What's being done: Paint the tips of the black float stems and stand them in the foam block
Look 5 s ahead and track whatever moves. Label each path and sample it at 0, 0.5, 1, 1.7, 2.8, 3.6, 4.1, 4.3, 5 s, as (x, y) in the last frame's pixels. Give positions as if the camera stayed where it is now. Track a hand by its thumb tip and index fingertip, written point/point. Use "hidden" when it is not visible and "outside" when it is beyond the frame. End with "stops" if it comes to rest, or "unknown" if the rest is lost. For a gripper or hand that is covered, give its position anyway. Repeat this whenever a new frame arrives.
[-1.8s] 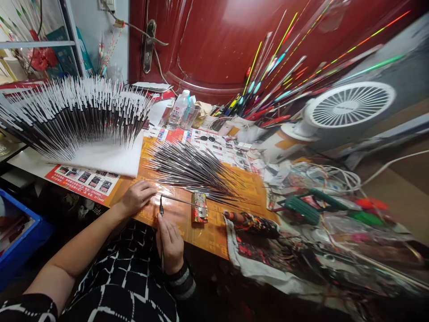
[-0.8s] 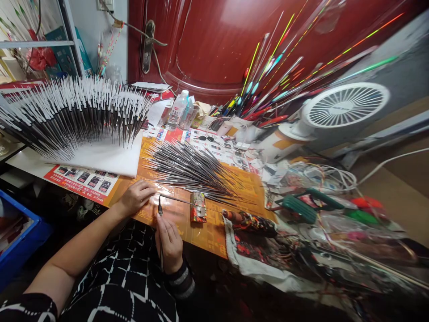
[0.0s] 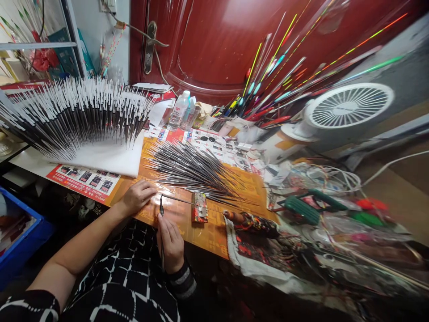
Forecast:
thin dark paintbrush: (162, 224) (162, 232) (162, 230) (162, 233) (214, 247) (215, 214) (219, 216) (218, 216) (177, 230)
black float stem: (171, 198) (164, 191) (100, 117) hidden hidden hidden hidden hidden hidden
black float stem: hidden hidden hidden hidden (161, 177) (166, 190) (168, 191) (168, 190) (171, 196)
left hand: (154, 194)/(158, 194) (148, 185)/(151, 186) (96, 107)/(99, 114) (111, 119)/(119, 121) (142, 175)/(143, 178) (147, 185)/(148, 187) (149, 185)/(152, 186) (149, 186)/(152, 187) (156, 192)/(158, 194)
right hand: (160, 229)/(160, 217) (160, 234)/(158, 225) (159, 236)/(158, 229) (160, 233)/(158, 225) (206, 242)/(212, 233) (209, 222)/(221, 209) (209, 220)/(222, 207) (209, 221)/(222, 207) (175, 232)/(178, 223)

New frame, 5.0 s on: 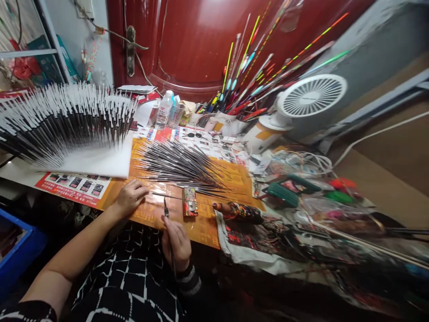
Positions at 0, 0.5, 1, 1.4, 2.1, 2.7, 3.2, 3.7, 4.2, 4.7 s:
thin dark paintbrush: (168, 227) (154, 223) (154, 222) (154, 223) (154, 223) (189, 238) stops
right hand: (167, 230)/(168, 220) (153, 227)/(151, 216) (153, 227)/(151, 215) (153, 227)/(151, 216) (153, 227)/(151, 216) (183, 232)/(185, 222) stops

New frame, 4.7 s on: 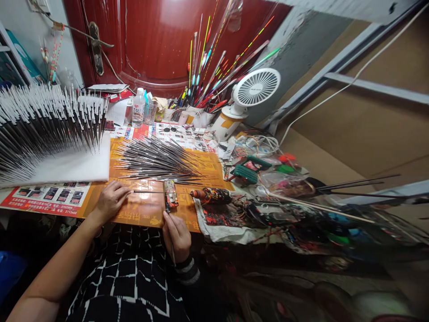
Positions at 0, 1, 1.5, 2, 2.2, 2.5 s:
thin dark paintbrush: (170, 229) (171, 228) (170, 225) (168, 221) (171, 229) (174, 218)
black float stem: (143, 191) (144, 192) (53, 134) (73, 130) hidden hidden
left hand: (128, 192)/(130, 193) (128, 192)/(130, 192) (41, 127)/(49, 132) (65, 121)/(67, 129) (62, 118)/(67, 121) (129, 195)/(136, 192)

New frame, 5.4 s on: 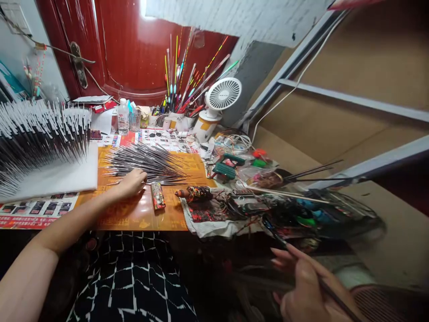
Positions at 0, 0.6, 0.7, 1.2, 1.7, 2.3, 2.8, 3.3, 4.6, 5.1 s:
thin dark paintbrush: (295, 257) (311, 267) (314, 268) (298, 266) (343, 271) (374, 247) (346, 231) (370, 247) (168, 237) (148, 231)
left hand: (144, 181)/(146, 181) (169, 176)/(170, 174) (164, 174)/(165, 174) (146, 179)/(147, 179) (132, 178)/(129, 180) (121, 191)/(128, 179) (121, 191)/(128, 182) (121, 189)/(127, 183) (112, 198)/(117, 195) (117, 199)/(122, 197)

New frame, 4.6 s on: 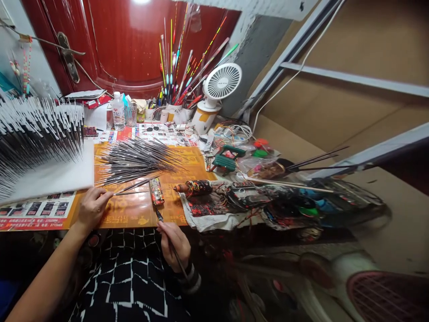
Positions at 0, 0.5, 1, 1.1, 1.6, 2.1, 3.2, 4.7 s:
thin dark paintbrush: (166, 234) (146, 229) (126, 228) (125, 227) (125, 227) (125, 228) (156, 228) (156, 228)
black float stem: (130, 188) (134, 189) (129, 199) (129, 199) (129, 199) (129, 199) (129, 195) (129, 194)
right hand: (165, 233)/(161, 223) (145, 230)/(140, 219) (127, 232)/(120, 222) (127, 232)/(120, 222) (126, 232)/(119, 221) (128, 233)/(120, 223) (154, 224)/(151, 214) (154, 225)/(151, 213)

